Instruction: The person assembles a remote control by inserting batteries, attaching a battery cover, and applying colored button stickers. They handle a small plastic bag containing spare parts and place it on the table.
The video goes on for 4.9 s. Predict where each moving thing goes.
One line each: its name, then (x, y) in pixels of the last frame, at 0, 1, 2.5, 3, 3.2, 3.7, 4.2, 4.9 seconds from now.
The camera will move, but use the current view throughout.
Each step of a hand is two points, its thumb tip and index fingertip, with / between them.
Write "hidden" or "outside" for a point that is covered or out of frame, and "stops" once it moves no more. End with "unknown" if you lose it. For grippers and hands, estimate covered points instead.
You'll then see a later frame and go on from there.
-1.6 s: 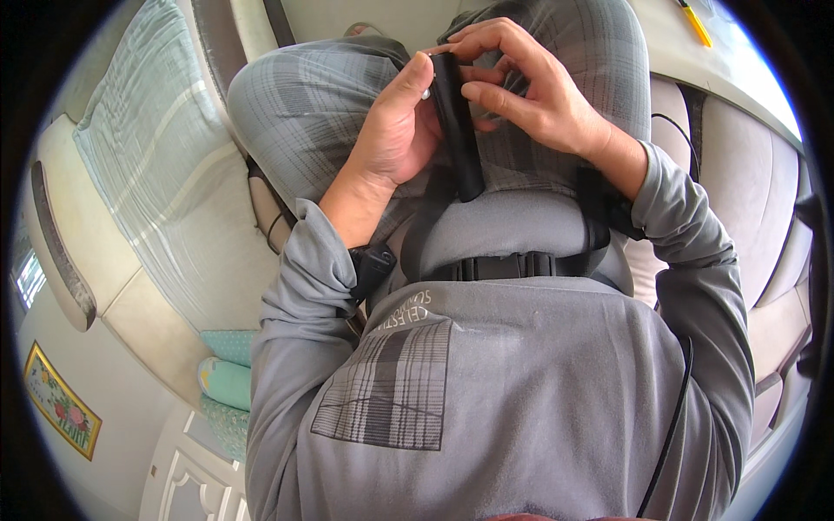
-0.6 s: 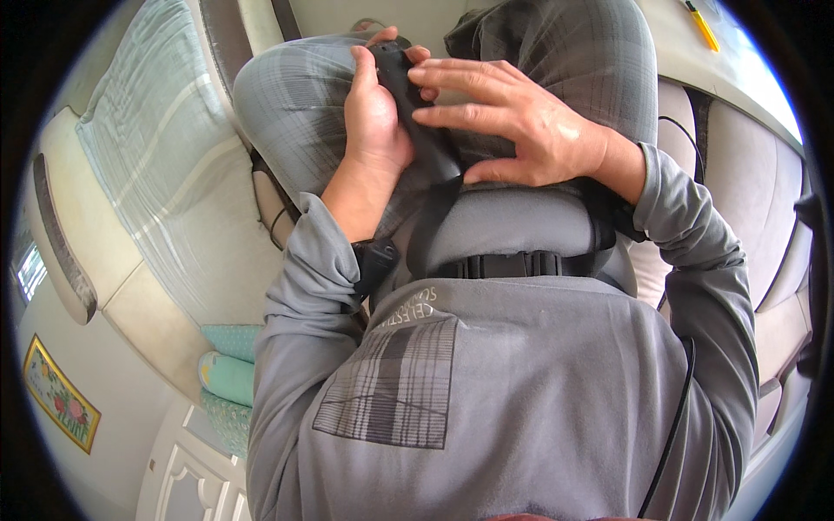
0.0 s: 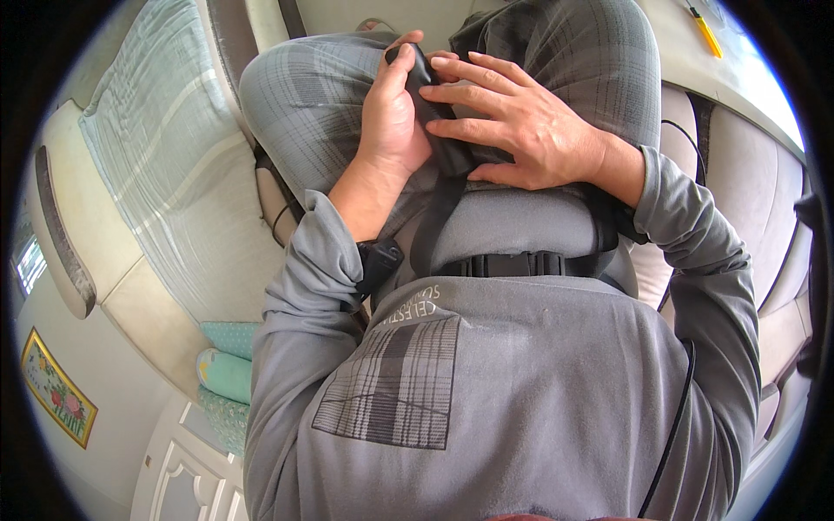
black remote control: (431, 111) (434, 111) (457, 82) (433, 103) (422, 113) (421, 121) stops
left hand: (399, 49)/(419, 37) (399, 45)/(424, 37) (383, 44)/(417, 50) (398, 61)/(413, 46) (403, 65)/(410, 48) (410, 58)/(423, 49) (417, 61)/(428, 54) (419, 61)/(430, 54)
right hand: (486, 168)/(439, 127) (482, 166)/(440, 112) (487, 116)/(473, 75) (495, 144)/(481, 103) (589, 33)/(582, 8) (703, 40)/(707, 36) unknown

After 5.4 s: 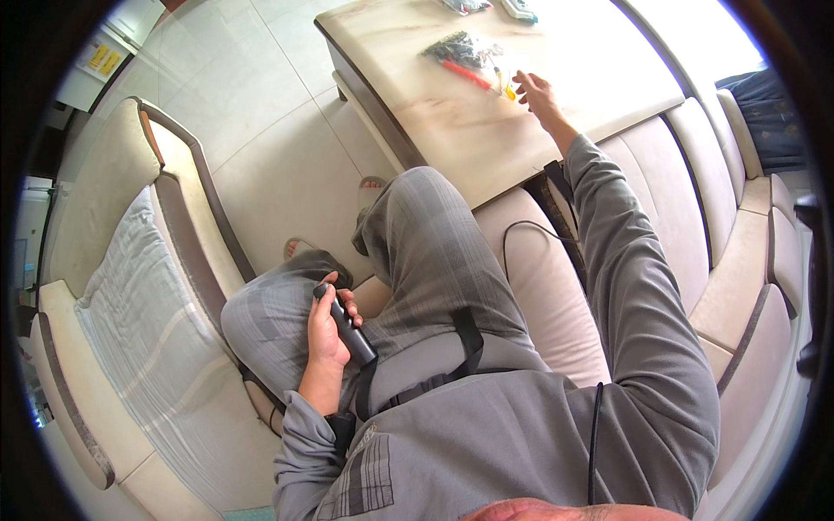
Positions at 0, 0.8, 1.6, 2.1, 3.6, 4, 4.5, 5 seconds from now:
black remote control: (347, 327) (348, 327) (340, 317) (327, 315) (301, 318) (303, 345) (352, 335) (327, 352)
yellow-handled screwdriver: (508, 90) (508, 73) (402, 288) (377, 307) (347, 302) (352, 315) (439, 331) (419, 328)
clear zip bag of parts with red tool: (470, 64) (507, 94) (417, 292) (412, 298) (386, 292) (401, 301) (455, 311) (457, 305)
left hand: (327, 286)/(333, 276) (311, 282)/(337, 279) (373, 312)/(360, 264) (358, 306)/(351, 300) (320, 278)/(318, 274) (319, 311)/(317, 302) (402, 333)/(399, 320) (383, 335)/(368, 332)
right hand: (508, 82)/(510, 83) (542, 42)/(530, 38) (483, 308)/(468, 329) (496, 288)/(480, 296) (434, 249)/(436, 243) (478, 271)/(480, 268) (550, 274)/(550, 269) (557, 273)/(560, 270)

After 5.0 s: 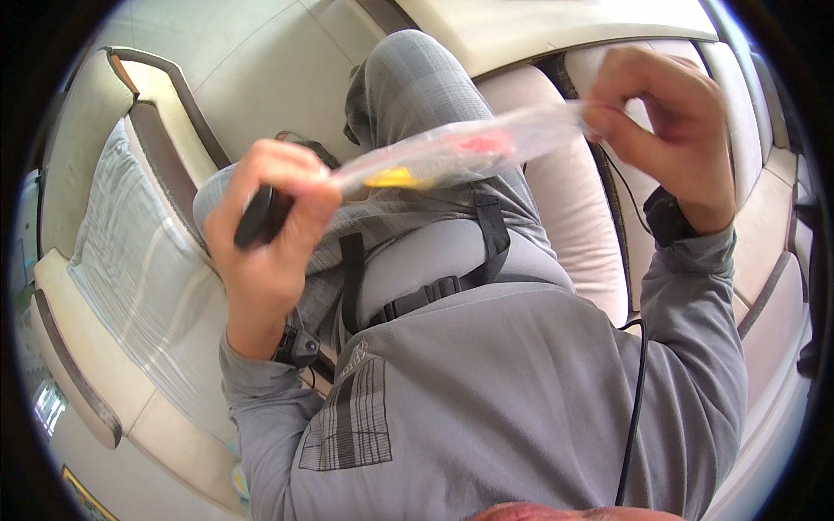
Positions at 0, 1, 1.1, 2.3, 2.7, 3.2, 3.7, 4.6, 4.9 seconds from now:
black remote control: (265, 218) (284, 177) (284, 177) (304, 185) (302, 171) (304, 165) (308, 158) (318, 149) (313, 145)
yellow-handled screwdriver: (392, 178) (382, 160) (382, 160) (411, 173) (399, 160) (390, 154) (384, 145) (411, 123) (412, 122)
clear zip bag of parts with red tool: (450, 154) (424, 129) (424, 129) (458, 130) (438, 117) (426, 112) (421, 109) (444, 95) (443, 93)
left hand: (340, 187)/(323, 190) (304, 128)/(312, 131) (305, 127)/(311, 130) (343, 158)/(351, 157) (323, 123)/(332, 128) (308, 109)/(314, 111) (320, 96)/(334, 99) (339, 102)/(349, 88) (334, 95)/(339, 79)
right hand: (591, 117)/(595, 111) (534, 84)/(534, 80) (533, 84)/(534, 80) (571, 66)/(576, 76) (545, 63)/(537, 59) (527, 59)/(520, 48) (519, 44)/(507, 40) (564, 70)/(563, 61) (560, 68)/(555, 56)

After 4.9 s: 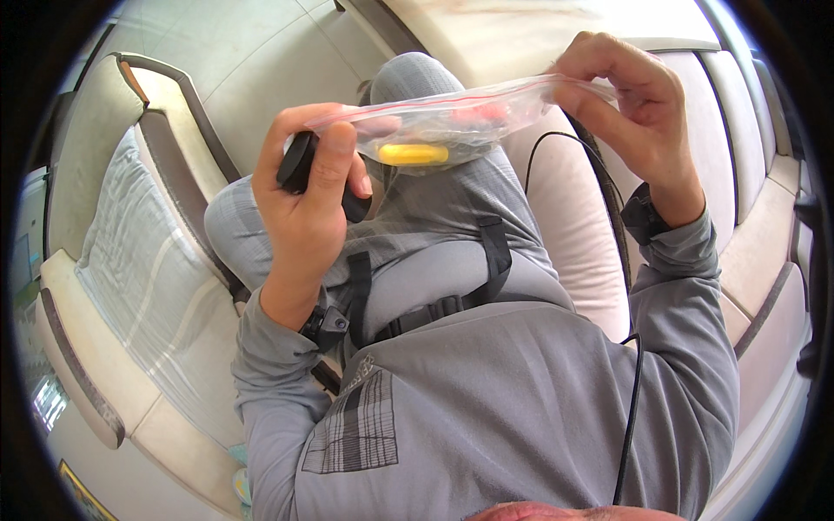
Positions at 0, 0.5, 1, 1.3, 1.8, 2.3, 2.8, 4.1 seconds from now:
black remote control: (321, 176) (307, 167) (318, 151) (322, 146) (325, 147) (328, 145) (315, 153) (312, 158)
clear zip bag of parts with red tool: (446, 126) (433, 128) (433, 131) (430, 134) (427, 136) (433, 132) stops
left hand: (340, 128)/(345, 110) (352, 122)/(355, 117) (389, 130)/(371, 111) (393, 117)/(379, 108) (397, 119)/(384, 102) (391, 116)/(385, 113) (377, 127)/(369, 125) (371, 135)/(364, 133)
right hand: (561, 97)/(557, 85) (527, 97)/(520, 75) (487, 110)/(480, 89) (486, 101)/(498, 92) (468, 104)/(471, 97) (493, 95)/(492, 89) (505, 86)/(503, 77) (507, 94)/(510, 90)

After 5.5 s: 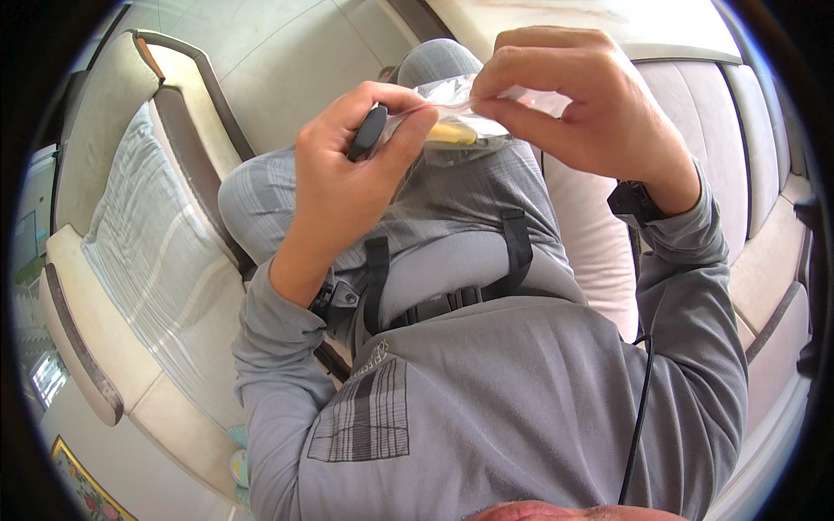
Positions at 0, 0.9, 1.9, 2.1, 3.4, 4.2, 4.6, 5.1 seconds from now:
black remote control: (367, 134) (416, 126) (428, 137) (399, 128) (296, 125) (307, 119) (301, 119) (292, 124)
clear zip bag of parts with red tool: (460, 116) (485, 119) (486, 126) (489, 113) (461, 101) (465, 100) (464, 97) (459, 96)
left hand: (428, 119)/(418, 114) (463, 112)/(443, 95) (465, 118)/(458, 107) (449, 117)/(439, 109) (350, 103)/(338, 100) (366, 98)/(351, 93) (356, 96)/(342, 92) (341, 92)/(331, 91)
right hand: (492, 107)/(487, 95) (500, 99)/(495, 87) (504, 111)/(498, 102) (526, 93)/(525, 81) (579, 65)/(581, 62) (572, 62)/(573, 55) (572, 56)/(571, 48) (570, 54)/(565, 47)

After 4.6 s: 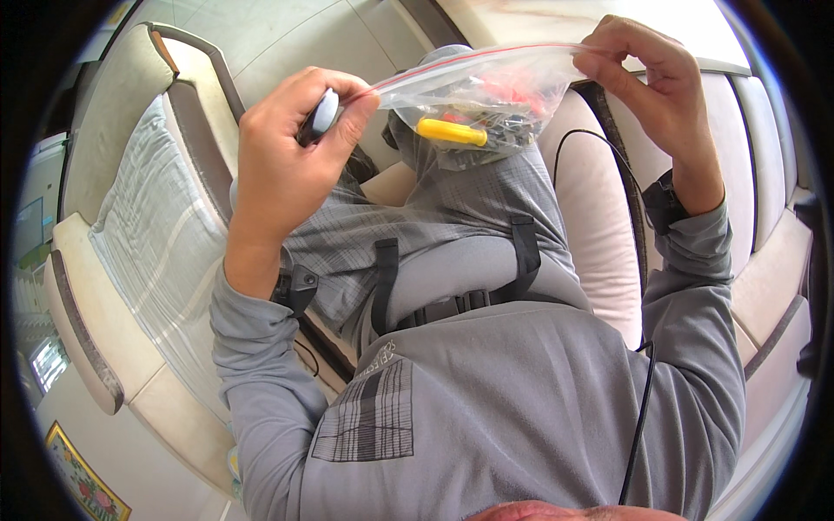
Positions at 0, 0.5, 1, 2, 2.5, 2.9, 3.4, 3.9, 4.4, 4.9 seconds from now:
black remote control: (319, 119) (310, 123) (305, 118) (322, 141) (330, 160) (309, 141) (285, 145) (279, 183) (299, 187) (301, 188)
yellow-handled screwdriver: (453, 132) (452, 131) (451, 131) (452, 127) (458, 138) (448, 133) (455, 98) outside outside outside
clear zip bag of parts with red tool: (478, 103) (474, 102) (474, 99) (480, 96) (465, 110) (471, 102) (472, 67) outside outside outside
left hand: (374, 98)/(360, 93) (360, 94)/(350, 92) (358, 97)/(342, 100) (372, 125)/(361, 121) (375, 140)/(364, 132) (365, 120)/(353, 116) (326, 124)/(327, 109) (292, 141)/(302, 134) stops
right hand: (584, 67)/(583, 59) (582, 65)/(578, 57) (582, 58)/(577, 52) (579, 40)/(569, 29) (556, 127)/(546, 124) (557, 31)/(556, 3) (525, 21)/(516, 37) outside outside/(587, 2) outside

